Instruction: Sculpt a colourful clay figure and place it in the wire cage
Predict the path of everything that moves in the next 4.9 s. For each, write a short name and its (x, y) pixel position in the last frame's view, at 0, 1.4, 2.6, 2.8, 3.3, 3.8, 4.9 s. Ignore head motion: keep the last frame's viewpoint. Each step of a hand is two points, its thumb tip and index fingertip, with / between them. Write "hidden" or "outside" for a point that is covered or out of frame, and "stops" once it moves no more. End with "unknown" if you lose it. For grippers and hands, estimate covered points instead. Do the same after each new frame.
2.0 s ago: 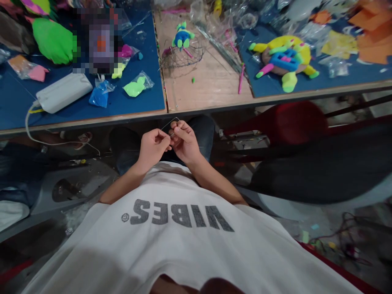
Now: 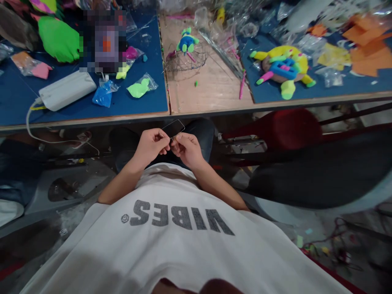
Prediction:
thin rectangular wire loop: (175, 130) (178, 134) (176, 138) (172, 137) (178, 130) stops
left hand: (170, 141)/(169, 143) (173, 136)/(173, 144) (171, 139)/(169, 138) (166, 133)/(163, 131) (176, 138)/(173, 139) (179, 136)/(172, 143) (177, 136)/(169, 145)
right hand: (174, 136)/(173, 145) (175, 142)/(176, 147) (176, 143)/(176, 142) (173, 147)/(169, 144) (176, 138)/(173, 137) (179, 138)/(176, 137) (173, 143)/(172, 141)

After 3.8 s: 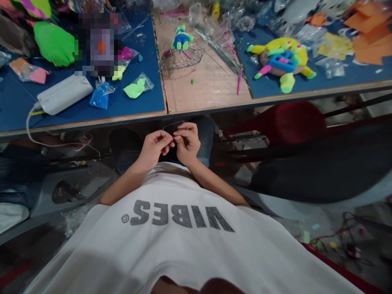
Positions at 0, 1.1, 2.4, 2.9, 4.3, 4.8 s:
left hand: (176, 136)/(170, 143) (175, 136)/(167, 144) (175, 134)/(167, 141) (174, 134)/(166, 141) (173, 144)/(172, 147) (174, 135)/(166, 143)
right hand: (177, 137)/(174, 136) (171, 143)/(170, 140) (178, 135)/(178, 128) (172, 137)/(173, 132) (179, 136)/(178, 141) (178, 135)/(180, 132)

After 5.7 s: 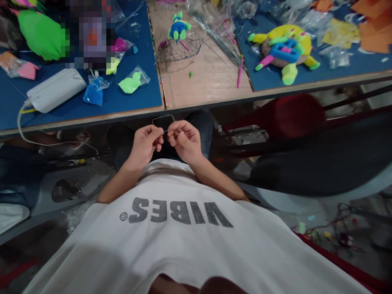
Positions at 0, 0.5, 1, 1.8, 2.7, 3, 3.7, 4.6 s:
thin rectangular wire loop: (164, 123) (170, 128) (172, 128) (171, 126) (164, 135) (164, 136) (165, 135) (169, 128)
left hand: (166, 130)/(160, 139) (170, 134)/(164, 144) (168, 135)/(167, 137) (171, 133)/(171, 136) (156, 123)/(148, 141) (158, 127)/(146, 142) (159, 124)/(156, 136) (164, 107)/(163, 123)
right hand: (178, 132)/(172, 130) (177, 134)/(177, 136) (178, 125)/(180, 134) (179, 122)/(177, 131) (173, 134)/(172, 139) (174, 131)/(177, 142) (174, 144)/(171, 148) (174, 119)/(170, 119)

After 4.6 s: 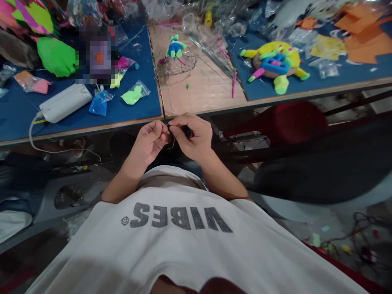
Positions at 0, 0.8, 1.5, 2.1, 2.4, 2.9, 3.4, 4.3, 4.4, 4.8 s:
thin rectangular wire loop: (168, 136) (166, 138) (166, 138) (166, 141) (168, 142) (168, 139) (166, 142) (164, 156) stops
left hand: (163, 117)/(163, 132) (167, 130)/(166, 134) (161, 132)/(160, 143) (164, 135)/(158, 148) (166, 139)/(159, 149) (163, 141)/(159, 138) (159, 141)/(163, 141) (166, 150)/(161, 154) (167, 151)/(162, 154) (166, 154)/(162, 155)
right hand: (172, 128)/(169, 129) (169, 128)/(168, 129) (168, 129)/(169, 132) (170, 132)/(168, 134) (169, 135)/(169, 138) (172, 129)/(174, 134) (169, 133)/(172, 137) (163, 144)/(166, 147) stops

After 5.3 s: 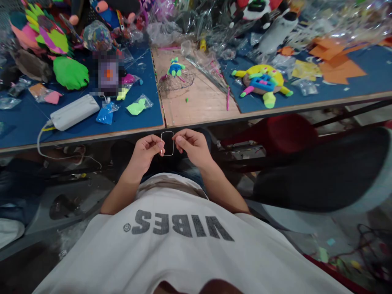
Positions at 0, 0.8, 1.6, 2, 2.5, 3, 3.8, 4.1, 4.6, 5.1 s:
thin rectangular wire loop: (167, 144) (173, 150) (170, 148) (166, 129) (174, 101) hidden hidden (169, 77) hidden hidden
small bag of blue clay: (106, 114) (106, 114) (106, 114) (106, 114) (108, 118) (138, 119) (150, 91) (148, 37) (151, 61) (146, 62)
left hand: (167, 144)/(162, 145) (177, 162)/(175, 137) (170, 153)/(171, 138) (163, 144)/(155, 116) (114, 120)/(106, 115) (142, 122)/(137, 115) (149, 93)/(149, 97) (160, 50)/(143, 29) (147, 69)/(147, 67) (150, 77)/(152, 79)
right hand: (175, 137)/(174, 141) (174, 140)/(177, 147) (170, 140)/(169, 148) (168, 124)/(167, 133) (176, 98)/(177, 98) (168, 114)/(164, 107) (157, 98)/(148, 79) (151, 63)/(147, 39) (153, 80)/(148, 67) (155, 82)/(151, 76)

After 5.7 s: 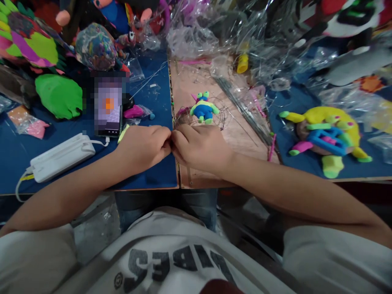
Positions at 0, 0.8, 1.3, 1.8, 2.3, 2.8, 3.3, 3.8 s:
small bag of blue clay: (162, 125) (162, 137) (162, 134) (162, 134) (164, 136) (165, 137) (163, 138) (168, 139)
left hand: (166, 142)/(162, 144) (162, 147)/(153, 157) (163, 149)/(156, 149) (165, 147)/(157, 153) (164, 155)/(157, 161) (157, 142)/(156, 144) (154, 133)/(150, 141) (159, 140)/(159, 143)
right hand: (174, 139)/(178, 144) (170, 153)/(172, 159) (173, 148)/(175, 154) (171, 149)/(178, 155) (170, 157)/(179, 165) (176, 145)/(176, 151) (173, 139)/(180, 149) (177, 139)/(177, 144)

